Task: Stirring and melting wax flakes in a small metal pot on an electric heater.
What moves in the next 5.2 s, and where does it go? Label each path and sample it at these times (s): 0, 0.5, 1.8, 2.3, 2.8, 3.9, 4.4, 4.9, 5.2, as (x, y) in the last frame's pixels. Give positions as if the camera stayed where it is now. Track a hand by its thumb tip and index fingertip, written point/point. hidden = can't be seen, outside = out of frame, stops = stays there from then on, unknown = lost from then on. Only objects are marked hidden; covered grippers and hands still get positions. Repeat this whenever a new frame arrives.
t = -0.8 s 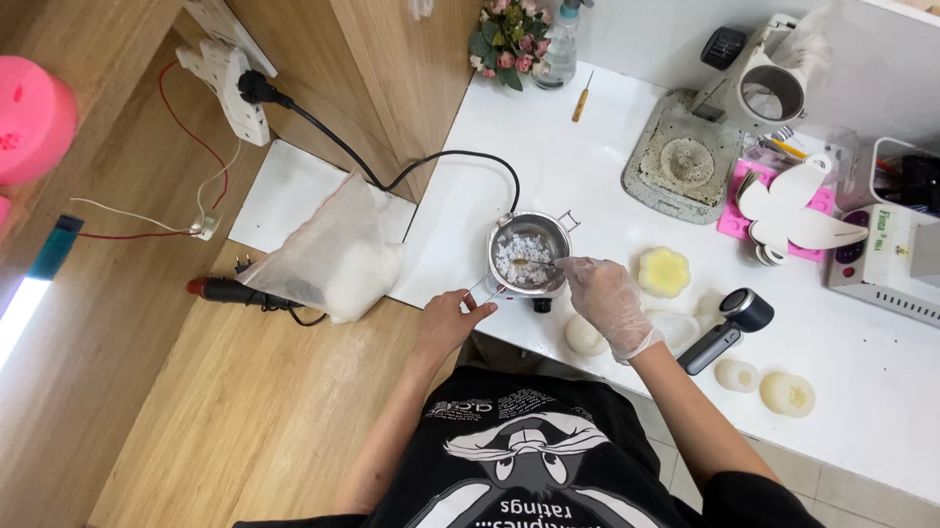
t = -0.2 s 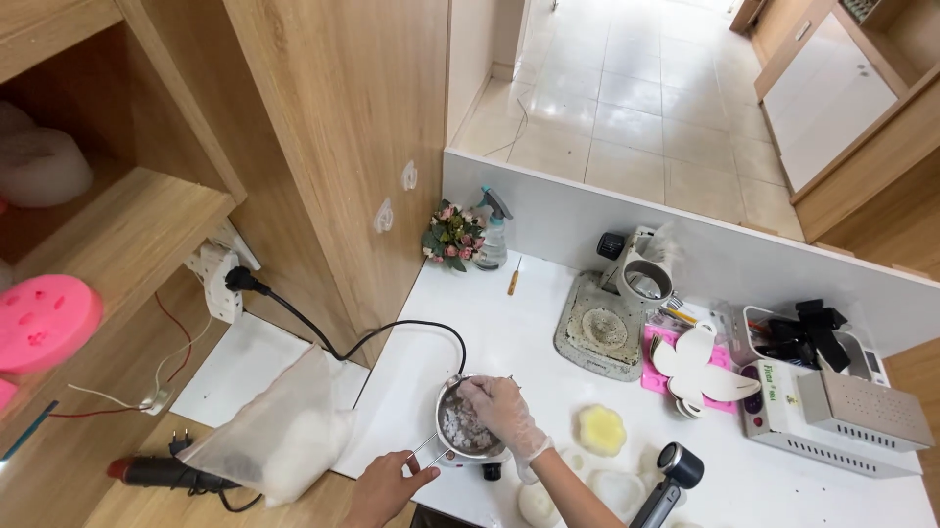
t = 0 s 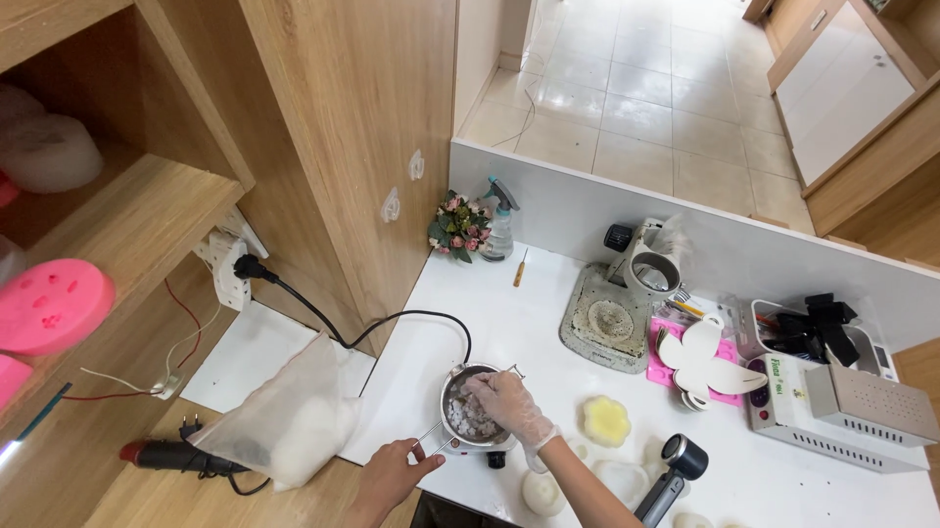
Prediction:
small metal stirring spoon: (470, 390) (526, 313) (553, 254) (538, 273) (542, 277) (537, 282) (535, 275) (528, 262) (524, 256)
left hand: (443, 462)/(415, 470) (472, 377)/(447, 379) (485, 322)/(459, 327) stops
right hand: (473, 381)/(469, 388) (543, 309)/(535, 312) (564, 258)/(561, 255) (557, 267)/(549, 271) (559, 270)/(551, 272) (547, 278)/(549, 279) (546, 270)/(549, 274) (533, 252)/(522, 253) (530, 251)/(519, 255)

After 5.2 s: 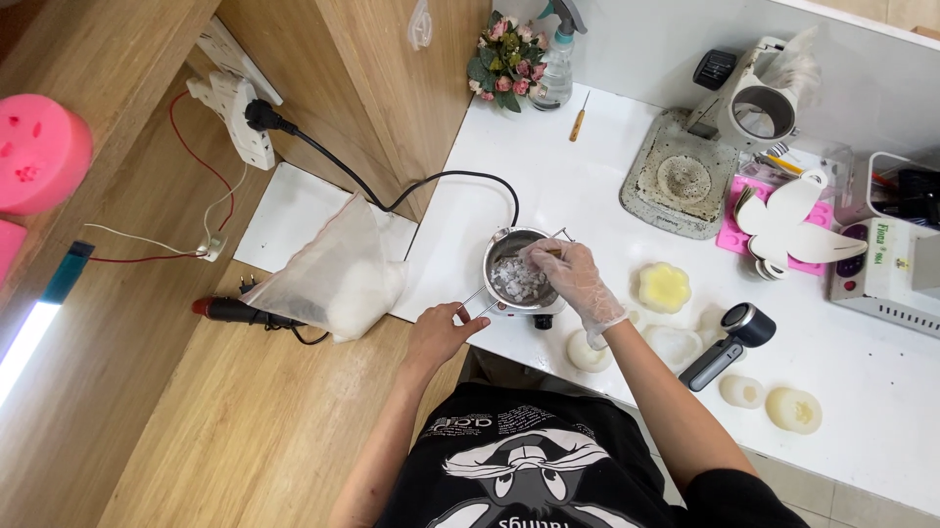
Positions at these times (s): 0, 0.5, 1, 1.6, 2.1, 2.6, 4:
small metal stirring spoon: (529, 258) (525, 259) (521, 273) (522, 279) (531, 278) (557, 276) (538, 271)
right hand: (534, 253)/(523, 257) (526, 258)/(517, 263) (529, 274)/(518, 277) (533, 281)/(522, 283) (538, 278)/(527, 279) (564, 267)/(563, 270) (556, 273)/(549, 272)

